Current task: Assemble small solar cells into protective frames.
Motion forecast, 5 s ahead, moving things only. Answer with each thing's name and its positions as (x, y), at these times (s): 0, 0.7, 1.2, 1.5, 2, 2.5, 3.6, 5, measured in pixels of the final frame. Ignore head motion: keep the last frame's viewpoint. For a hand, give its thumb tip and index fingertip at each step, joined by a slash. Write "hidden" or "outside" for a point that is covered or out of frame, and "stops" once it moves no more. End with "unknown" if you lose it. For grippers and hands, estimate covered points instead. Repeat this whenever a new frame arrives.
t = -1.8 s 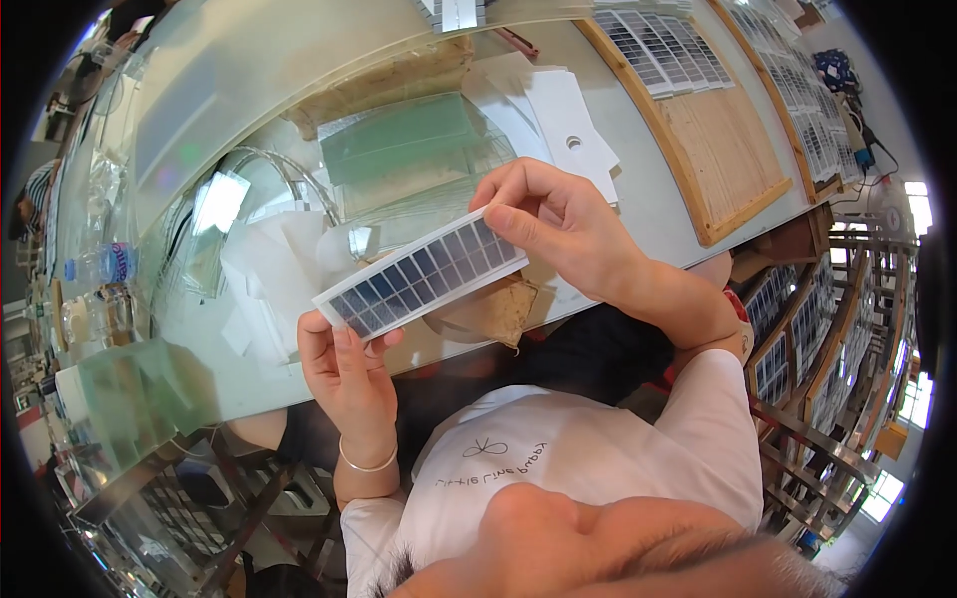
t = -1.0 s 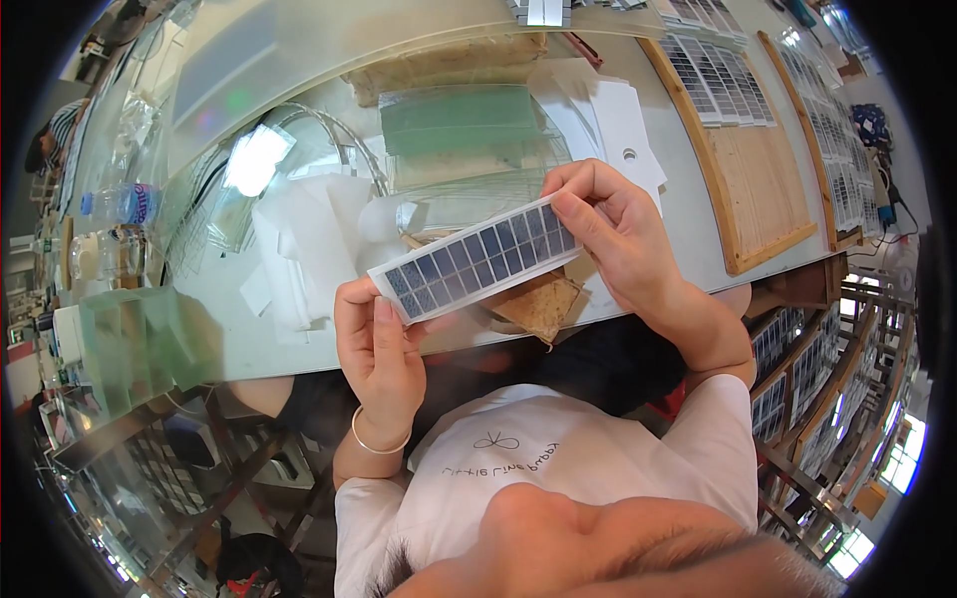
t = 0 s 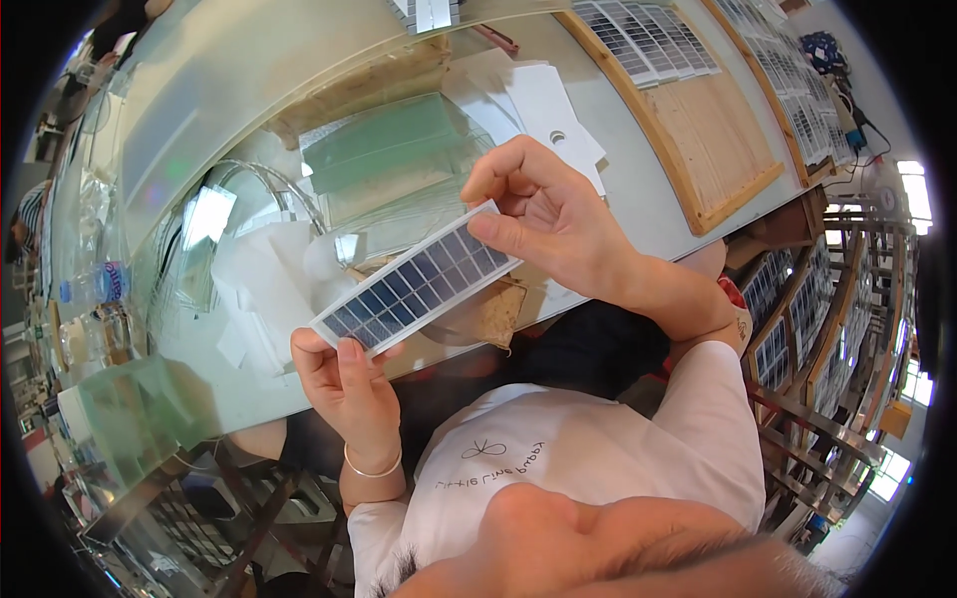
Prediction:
blue solar panel with white border: (417, 281) (411, 290) (400, 298) (400, 298) (406, 298) (442, 299) (454, 315) (464, 332)
left hand: (340, 342)/(333, 341) (341, 352)/(321, 312) (342, 347)/(335, 308) (341, 347)/(338, 320) (357, 339)/(301, 305) (395, 342)/(388, 330) (401, 362)/(395, 353) (402, 374)/(395, 367)
right hand: (476, 231)/(473, 203) (494, 223)/(511, 178) (482, 232)/(502, 190) (483, 233)/(499, 194) (494, 234)/(504, 192) (513, 261)/(501, 229) (534, 334)/(528, 279) (548, 375)/(534, 305)

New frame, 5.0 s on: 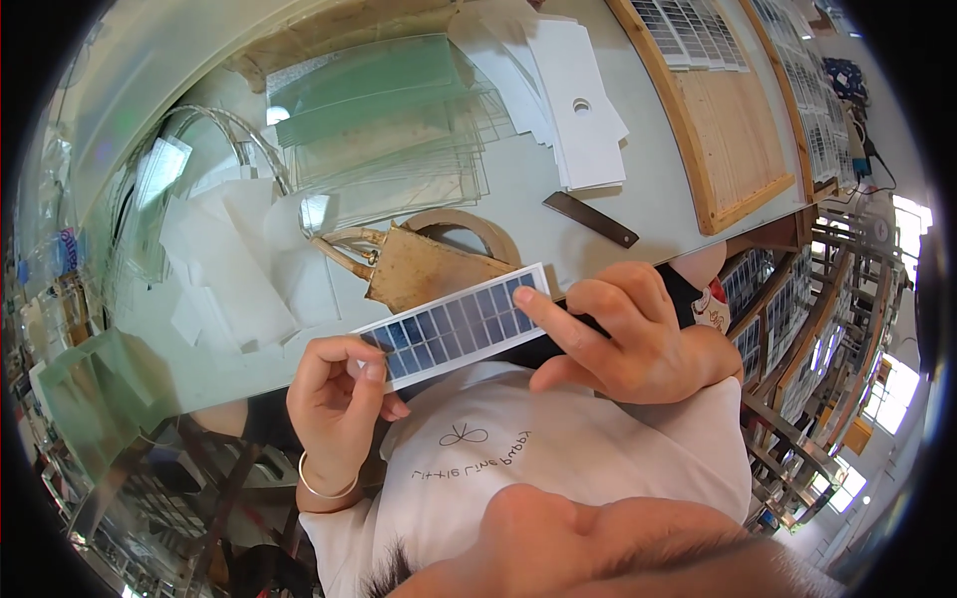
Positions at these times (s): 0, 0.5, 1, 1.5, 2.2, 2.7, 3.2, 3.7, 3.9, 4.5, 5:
blue solar panel with white border: (452, 327) (458, 309) (436, 311) (451, 319) (684, 16) (703, 22) stops
clear glass plate: hidden hidden hidden hidden hidden hidden hidden (436, 272) (443, 276) (447, 278) (458, 290)
translucent film strip: hidden hidden hidden hidden hidden (243, 242) (281, 325) (436, 272) (443, 276) (447, 278) (458, 290)
left hand: (374, 362)/(366, 354) (382, 349)/(364, 338) (361, 356)/(314, 347) (366, 369)/(313, 361) (273, 319)/(253, 294) (314, 300)/(305, 295) (270, 345)/(267, 336) (473, 361)/(491, 352) (467, 369)/(484, 364) (459, 373)/(471, 366) (458, 381)/(473, 372)
right hand: (541, 377)/(536, 301) (547, 298)/(519, 255) (524, 295)/(494, 225) (546, 310)/(518, 272) (704, 36)/(701, 24) (431, 109)/(403, 69) (393, 108)/(324, 32) (460, 252)/(442, 221) (449, 217)/(452, 199) (453, 195)/(449, 185) (468, 220)/(460, 206)

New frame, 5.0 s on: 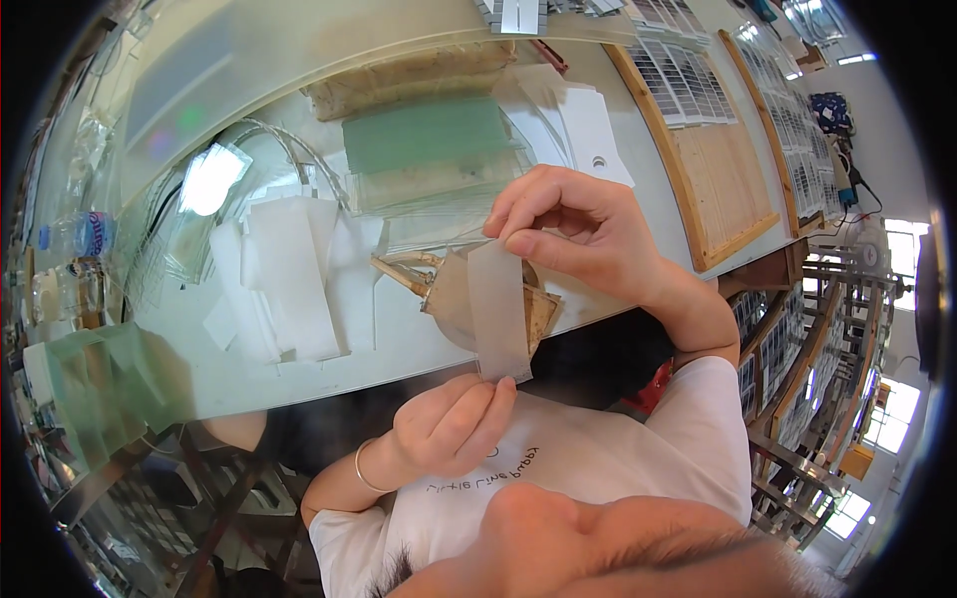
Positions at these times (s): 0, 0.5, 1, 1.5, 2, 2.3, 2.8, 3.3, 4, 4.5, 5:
clear glass plate: (499, 309) (533, 325) (499, 299) (496, 295) (494, 294) (497, 296) (491, 297) hidden hidden hidden hidden
translucent film strip: (499, 309) (533, 325) (499, 299) (496, 295) (494, 294) (497, 296) (491, 297) hidden hidden hidden hidden
gray solar cell strip: hidden outside outside outside outside outside (554, 3) (501, 311) (493, 297) (487, 295) (486, 293)
left hand: (489, 395)/(506, 384) (511, 430)/(534, 417) (500, 389)/(508, 375) (512, 385)/(517, 375) (501, 384)/(505, 372) (498, 383)/(509, 373) (481, 389)/(503, 381) (491, 420)/(515, 421) (485, 379)/(510, 373) stops
right hand: (514, 250)/(509, 238) (530, 247)/(531, 239) (502, 229)/(506, 221) (542, 96)/(546, 53) outside outside outside (476, 257)/(461, 234) (487, 234)/(475, 205) (567, 155)/(570, 124) (587, 130)/(588, 90)

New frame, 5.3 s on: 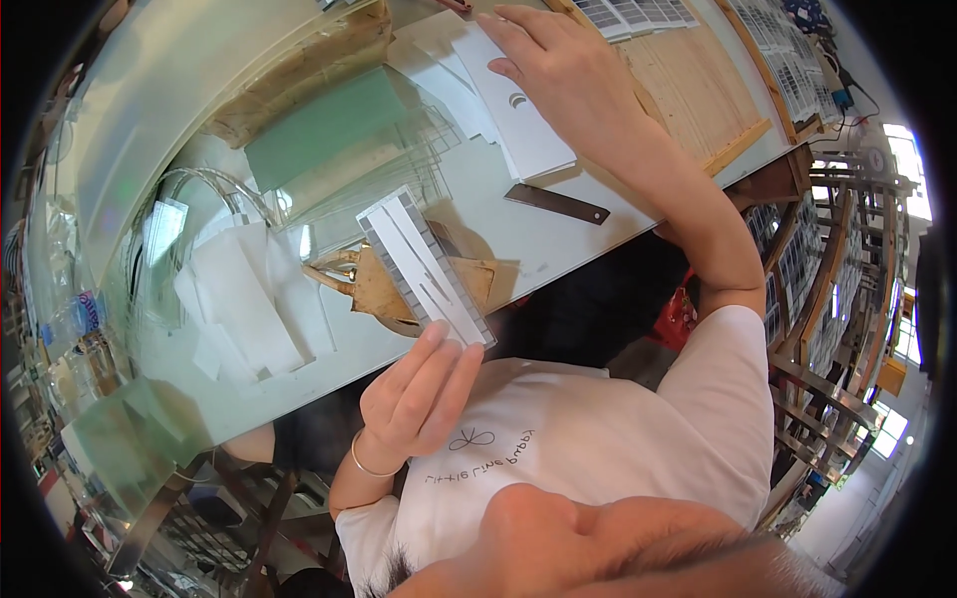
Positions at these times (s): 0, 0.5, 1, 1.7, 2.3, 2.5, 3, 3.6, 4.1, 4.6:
clear glass plate: hidden hidden hidden hidden (403, 312) (363, 277) stops
gray solar cell strip: (425, 271) (425, 270) (377, 251) (389, 282) (402, 314) (361, 278) (356, 280) (358, 279) (361, 276) (364, 274)
white backing sheet with hole: (516, 100) (519, 102) (460, 279) (437, 292) (405, 311) (364, 276) stops
left hand: (454, 360)/(471, 347) (453, 356)/(472, 347) (433, 372)/(424, 401) (454, 365)/(458, 360) (371, 408)/(360, 386) (293, 348)/(280, 310) (298, 343)/(298, 320) (301, 338)/(304, 321) (298, 338)/(304, 324) (295, 342)/(296, 327)
right hand: (500, 69)/(491, 20) (513, 77)/(492, 49) (463, 171)/(426, 121) (419, 228)/(397, 236) (445, 221)/(416, 233) (441, 243)/(420, 191) (441, 228)/(438, 165) (443, 221)/(441, 164) (445, 224)/(441, 163) (441, 238)/(433, 173)

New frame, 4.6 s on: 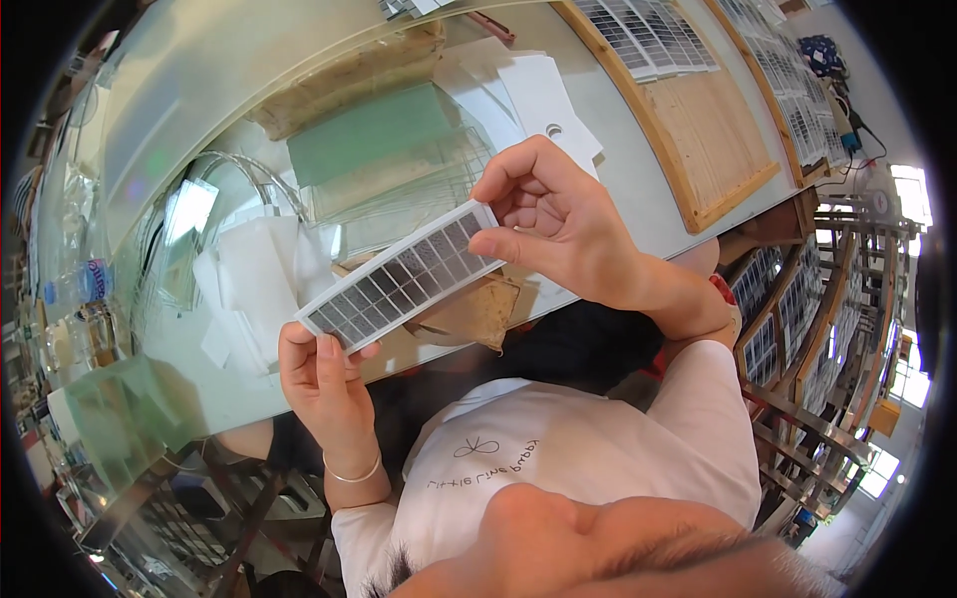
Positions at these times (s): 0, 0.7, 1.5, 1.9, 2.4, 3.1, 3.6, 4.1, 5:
clear glass plate: (401, 278) (442, 303) (471, 305) (450, 323) (476, 324) (491, 334) (526, 291) (644, 30) hidden
gray solar cell strip: (401, 278) (432, 306) (466, 304) (447, 320) (472, 322) (488, 332) (531, 291) (644, 30) (642, 31)
white backing sheet with hole: (401, 278) (442, 303) (471, 305) (450, 323) (476, 324) (491, 334) (526, 291) (644, 30) hidden
left hand: (318, 339)/(320, 324) (377, 347)/(352, 314) (417, 352)/(422, 341) (395, 373)/(397, 362) (418, 370)/(423, 360) (434, 380)/(438, 371) (426, 389)/(370, 350) (306, 347)/(293, 329) (337, 307)/(317, 289)
right hand: (477, 252)/(478, 190) (513, 273)/(497, 239) (547, 279)/(522, 276) (528, 302)/(499, 302) (551, 298)/(523, 299) (557, 305)/(536, 304) (603, 238)/(591, 222) (663, 47)/(666, 47) (396, 178)/(353, 160)

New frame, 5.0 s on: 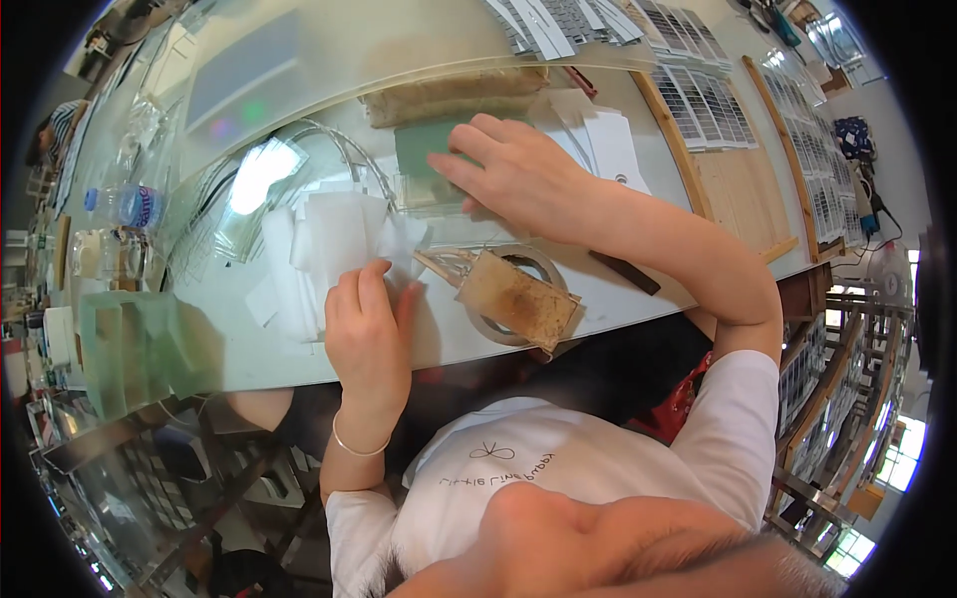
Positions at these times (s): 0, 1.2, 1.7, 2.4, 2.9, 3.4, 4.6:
translucent film strip: (338, 247) (318, 336) (514, 321) (512, 306) (512, 309) (511, 301) (507, 297)
clear glass plate: hidden hidden (514, 321) (512, 306) (512, 309) (511, 301) (507, 297)
left hand: (397, 292)/(385, 270) (326, 322)/(313, 319) (504, 368)/(527, 346) (513, 382)/(519, 374) (487, 372)/(486, 358) (516, 382)/(522, 374) (495, 376)/(509, 371)
right hand: (479, 190)/(447, 163) (501, 165)/(478, 122) (510, 251)/(511, 238) (506, 236)/(510, 227) (504, 237)/(508, 226) (505, 237)/(504, 218) outside

